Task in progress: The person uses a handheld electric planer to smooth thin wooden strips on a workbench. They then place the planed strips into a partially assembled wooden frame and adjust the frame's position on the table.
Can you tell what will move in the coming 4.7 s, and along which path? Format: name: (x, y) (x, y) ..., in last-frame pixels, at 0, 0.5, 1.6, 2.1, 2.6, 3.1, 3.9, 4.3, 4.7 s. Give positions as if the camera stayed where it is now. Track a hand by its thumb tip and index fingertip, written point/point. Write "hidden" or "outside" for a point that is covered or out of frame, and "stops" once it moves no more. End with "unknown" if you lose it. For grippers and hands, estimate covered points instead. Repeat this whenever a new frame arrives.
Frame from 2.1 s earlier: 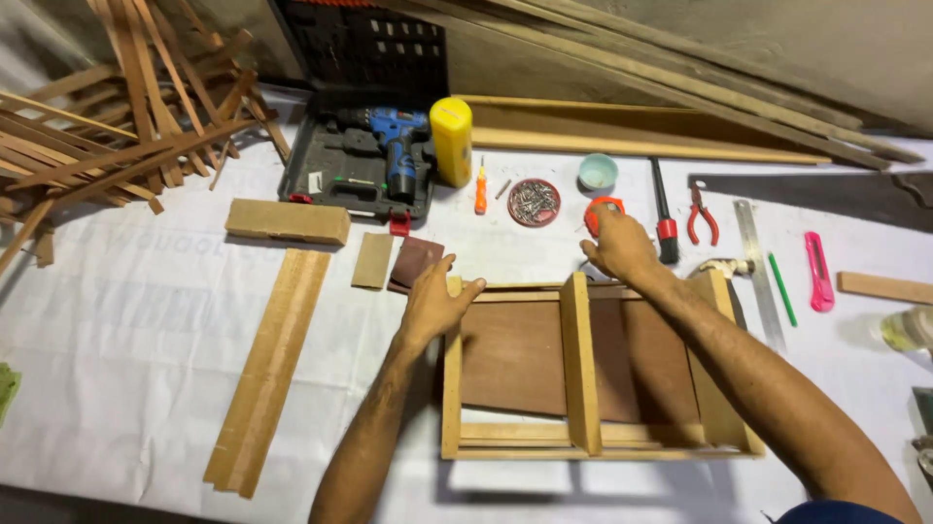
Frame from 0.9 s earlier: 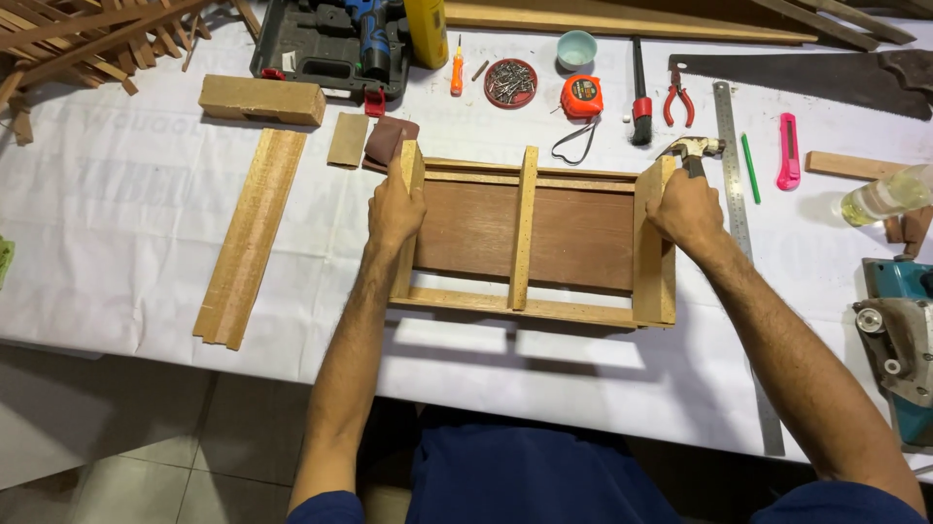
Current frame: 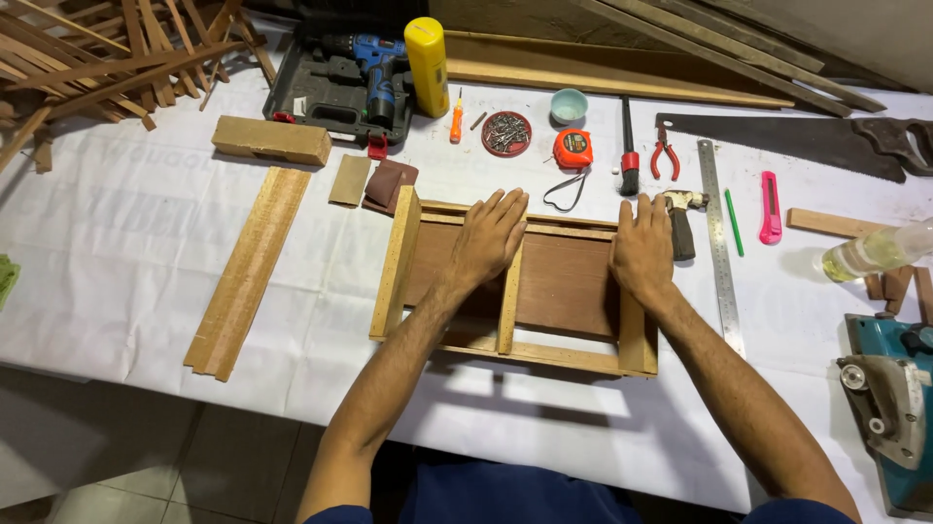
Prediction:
thin wooden strip: (265, 274) (265, 274) (294, 234) (351, 195) (519, 211) (527, 207) (526, 201) (530, 201) (535, 199)
left hand: (523, 225)/(523, 195) (488, 217)/(485, 193) (295, 263)/(292, 254) (362, 222)/(358, 197) (500, 215)/(503, 200) (510, 214)/(513, 193) (525, 206)/(526, 196) (525, 205)/(528, 192) (530, 194)/(527, 198)
right hand: (624, 234)/(631, 201) (546, 209)/(542, 176) (330, 239)/(311, 227) (393, 209)/(385, 199) (548, 223)/(544, 205) (552, 217)/(551, 201) (554, 213)/(552, 196) (559, 212)/(553, 195) (566, 203)/(562, 198)

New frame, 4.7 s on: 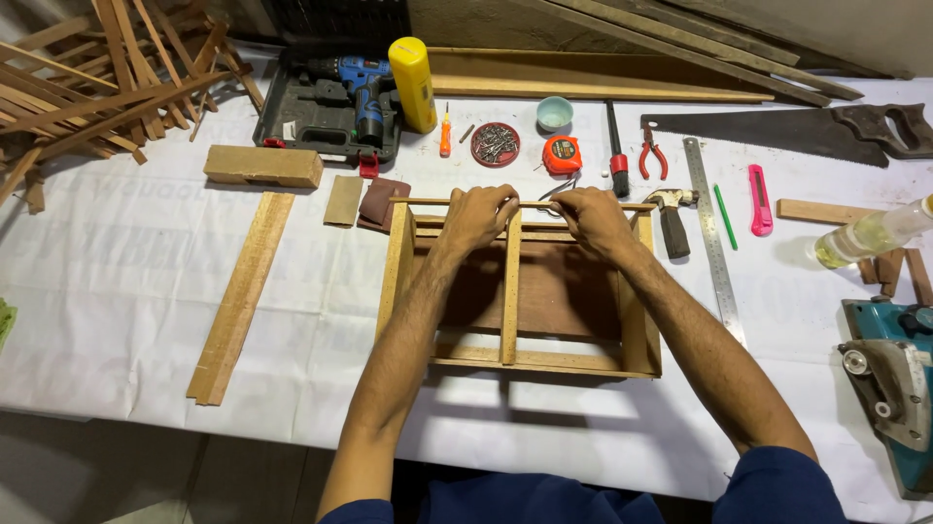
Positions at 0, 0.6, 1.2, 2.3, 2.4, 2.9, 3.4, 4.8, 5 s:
wooden frame with three uprights: (512, 290) (512, 290) (512, 290) (507, 242) (507, 230) (504, 196) (504, 205) (505, 212) (505, 212)
thin wooden strip: (522, 204) (520, 208) (526, 209) (512, 152) (510, 137) (505, 144) (508, 159) (506, 191) (513, 182)
left hand: (517, 199)/(515, 204) (518, 204)/(515, 211) (518, 207)/(516, 211) (513, 162)/(508, 161) (509, 153)/(507, 141) (507, 160)/(501, 134) (521, 182)/(508, 148) (480, 196)/(468, 187) (432, 182)/(415, 168)
right hand: (554, 206)/(550, 201) (559, 218)/(550, 208) (578, 218)/(573, 210) (656, 165)/(664, 152) (660, 155)/(665, 138) (662, 149)/(667, 132) (667, 182)/(674, 143) (671, 199)/(668, 180) (674, 198)/(675, 180)

